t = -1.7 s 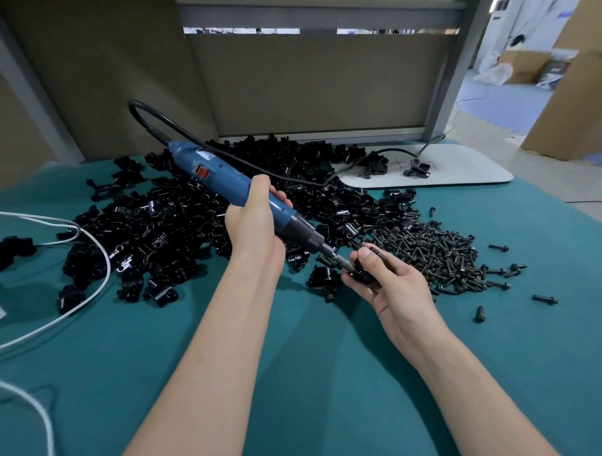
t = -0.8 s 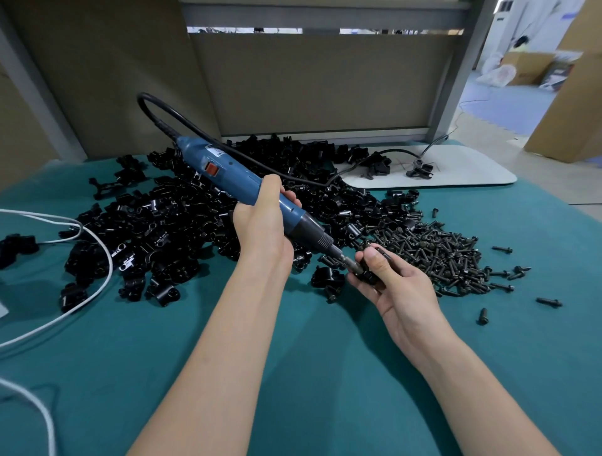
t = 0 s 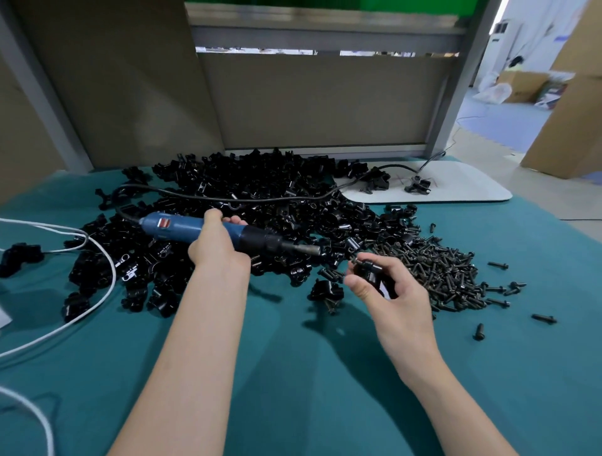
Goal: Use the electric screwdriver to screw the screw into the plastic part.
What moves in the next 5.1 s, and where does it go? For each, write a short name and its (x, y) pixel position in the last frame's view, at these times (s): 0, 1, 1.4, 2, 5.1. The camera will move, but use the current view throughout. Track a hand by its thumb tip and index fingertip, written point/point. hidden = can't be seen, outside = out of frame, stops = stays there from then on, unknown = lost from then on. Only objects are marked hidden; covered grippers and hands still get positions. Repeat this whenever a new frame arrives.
blue electric screwdriver: (218, 233) (241, 238) (243, 237) (238, 240) hidden
black plastic clamp part with screws: (375, 278) (359, 290) (365, 290) (353, 294) (354, 292)
left hand: (230, 210)/(225, 218) (254, 224)/(246, 226) (257, 223)/(247, 227) (247, 214)/(243, 222) unknown
right hand: (344, 277)/(357, 257) (326, 300)/(338, 273) (333, 302)/(342, 275) (326, 304)/(335, 279) (341, 284)/(340, 277)

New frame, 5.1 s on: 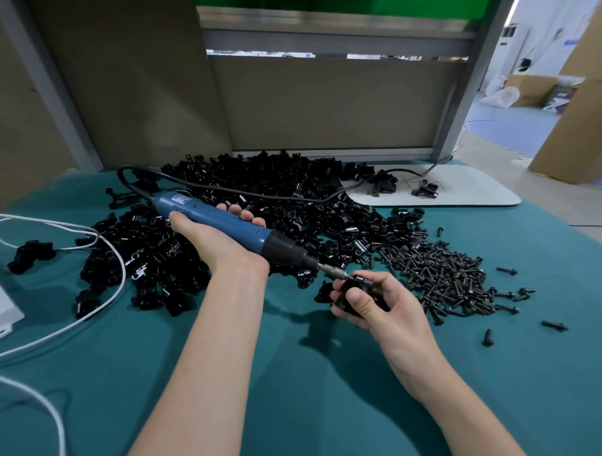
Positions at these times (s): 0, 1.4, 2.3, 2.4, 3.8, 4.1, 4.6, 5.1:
blue electric screwdriver: hidden (238, 224) (236, 207) (238, 205) (252, 198) (247, 199) stops
black plastic clamp part with screws: (362, 295) (377, 290) (355, 313) stops
right hand: (350, 287)/(348, 280) (365, 279)/(379, 253) (324, 315)/(335, 307) (325, 318)/(334, 308) (316, 326)/(321, 314) (316, 326)/(321, 315) (320, 322)/(322, 301) (317, 320)/(320, 306)

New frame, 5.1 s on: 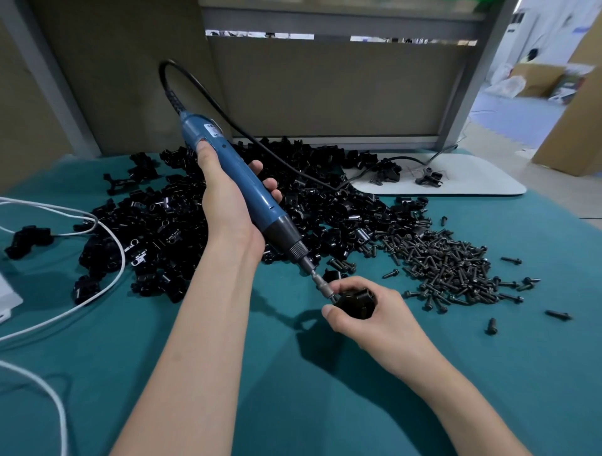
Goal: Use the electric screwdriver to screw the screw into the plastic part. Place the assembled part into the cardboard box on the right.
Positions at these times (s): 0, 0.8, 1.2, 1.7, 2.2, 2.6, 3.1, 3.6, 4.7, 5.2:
blue electric screwdriver: (248, 185) (268, 182) (273, 178) (271, 182) (263, 190) (263, 188) (273, 171) (270, 185) (220, 193) (254, 243)
black plastic clamp part with screws: (357, 304) (355, 305) (353, 311) (354, 311) (354, 311) (352, 311) (352, 314) (355, 310) (393, 296) (396, 297)
left hand: (209, 140)/(252, 163) (227, 136)/(273, 152) (228, 136)/(281, 152) (220, 142)/(281, 150) (232, 158)/(273, 158) (228, 156)/(273, 156) (232, 129)/(285, 140) (265, 134)/(282, 154) (174, 149)/(219, 162) (246, 192)/(245, 218)
right hand: (320, 308)/(323, 293) (328, 310)/(326, 291) (324, 316)/(322, 289) (326, 320)/(322, 284) (325, 317)/(320, 282) (322, 320)/(317, 286) (322, 323)/(317, 285) (325, 319)/(321, 284) (380, 252)/(372, 272) (376, 260)/(376, 279)

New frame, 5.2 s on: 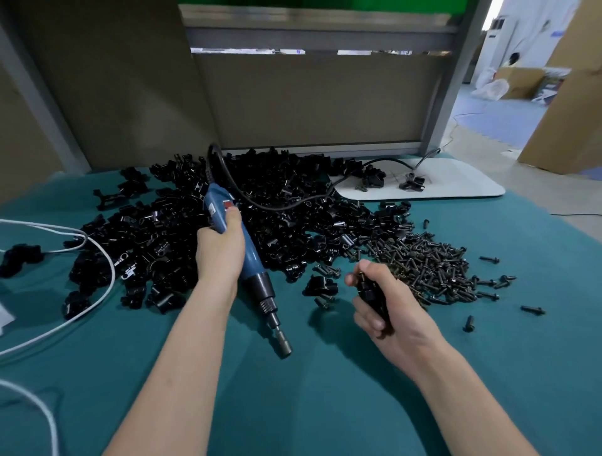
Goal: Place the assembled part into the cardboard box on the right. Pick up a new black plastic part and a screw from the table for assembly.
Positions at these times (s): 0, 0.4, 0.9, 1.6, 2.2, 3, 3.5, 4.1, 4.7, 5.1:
blue electric screwdriver: (241, 252) (234, 267) stops
black plastic clamp part with screws: (373, 299) (345, 314) (346, 320) (344, 327) (350, 334) (327, 305) (322, 303) (317, 315) (323, 314) (324, 312)
left hand: (231, 204)/(232, 228) (324, 282)/(327, 298) (324, 307)/(331, 302) (327, 317)/(326, 317) (336, 331)/(330, 340) (305, 291)/(303, 308) (299, 282)/(305, 294) (293, 290)/(287, 315) (303, 295)/(303, 296) (296, 288)/(301, 302)
right hand: (354, 264)/(354, 282) (336, 271)/(320, 295) (331, 279)/(329, 305) (323, 288)/(340, 316) (320, 284)/(327, 313) (316, 295)/(303, 293) (312, 298)/(302, 281) (307, 308)/(302, 296) (309, 307)/(305, 296) (304, 310)/(305, 296)

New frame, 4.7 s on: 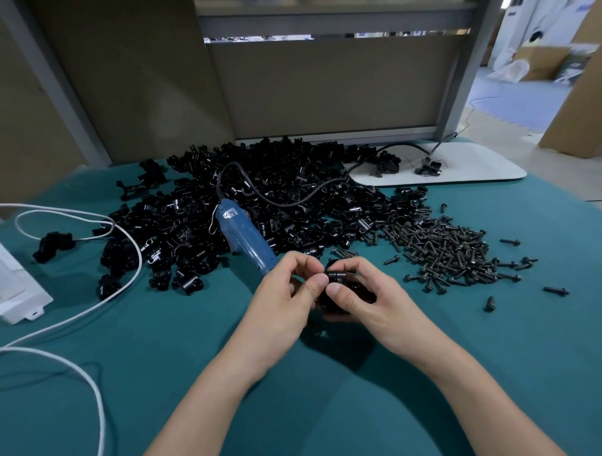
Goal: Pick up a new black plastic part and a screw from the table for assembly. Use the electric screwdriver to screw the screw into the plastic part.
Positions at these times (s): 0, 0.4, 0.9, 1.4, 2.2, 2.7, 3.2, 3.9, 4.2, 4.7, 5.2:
blue electric screwdriver: (256, 249) (256, 249) (256, 249) (256, 249) (256, 249) (260, 255) (260, 254) (272, 203) (234, 175) (248, 201) (249, 203)
black plastic clamp part with screws: (344, 292) (345, 291) (347, 290) (346, 293) (348, 293) (354, 279) (362, 273) (381, 253) (379, 255) (373, 259) (373, 263)
left hand: (323, 275)/(324, 276) (316, 269)/(322, 282) (322, 265)/(323, 277) (318, 278)/(325, 278) (319, 274)/(315, 304) (244, 207)/(222, 217) (249, 205)/(219, 226) (281, 171)/(276, 182) (246, 143)/(240, 157) (257, 178)/(256, 188) (258, 184)/(259, 193)
right hand: (331, 285)/(326, 276) (325, 290)/(325, 276) (332, 286)/(329, 274) (330, 287)/(323, 276) (327, 300)/(323, 280) (345, 263)/(334, 256) (357, 256)/(344, 250) (374, 245)/(372, 229) (364, 246)/(362, 232) (355, 255)/(353, 240) (349, 263)/(353, 240)

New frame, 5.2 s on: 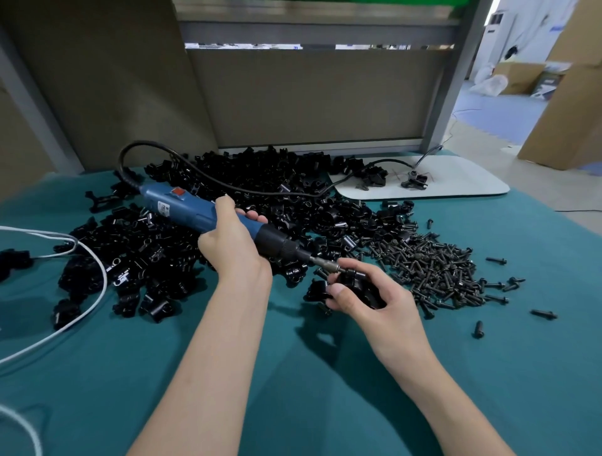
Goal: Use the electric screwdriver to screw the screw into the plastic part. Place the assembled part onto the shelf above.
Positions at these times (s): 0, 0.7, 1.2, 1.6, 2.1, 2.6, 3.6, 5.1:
blue electric screwdriver: (226, 222) (231, 233) (229, 231) (232, 240) (230, 239) (237, 241) (239, 237) (202, 266)
black plastic clamp part with screws: (358, 289) (363, 289) (362, 289) (355, 294) (350, 298) (361, 296) (362, 294) (351, 283)
left hand: (236, 201)/(237, 211) (243, 212)/(238, 220) (243, 211)/(238, 217) (243, 218)/(228, 225) (242, 216)/(234, 221) (246, 222)/(233, 225) (247, 217)/(239, 220) (343, 263)/(344, 265)
right hand: (333, 288)/(337, 264) (340, 290)/(339, 273) (335, 290)/(335, 269) (327, 302)/(331, 270) (318, 308)/(329, 283) (327, 303)/(338, 278) (327, 300)/(338, 271) (346, 247)/(332, 241)

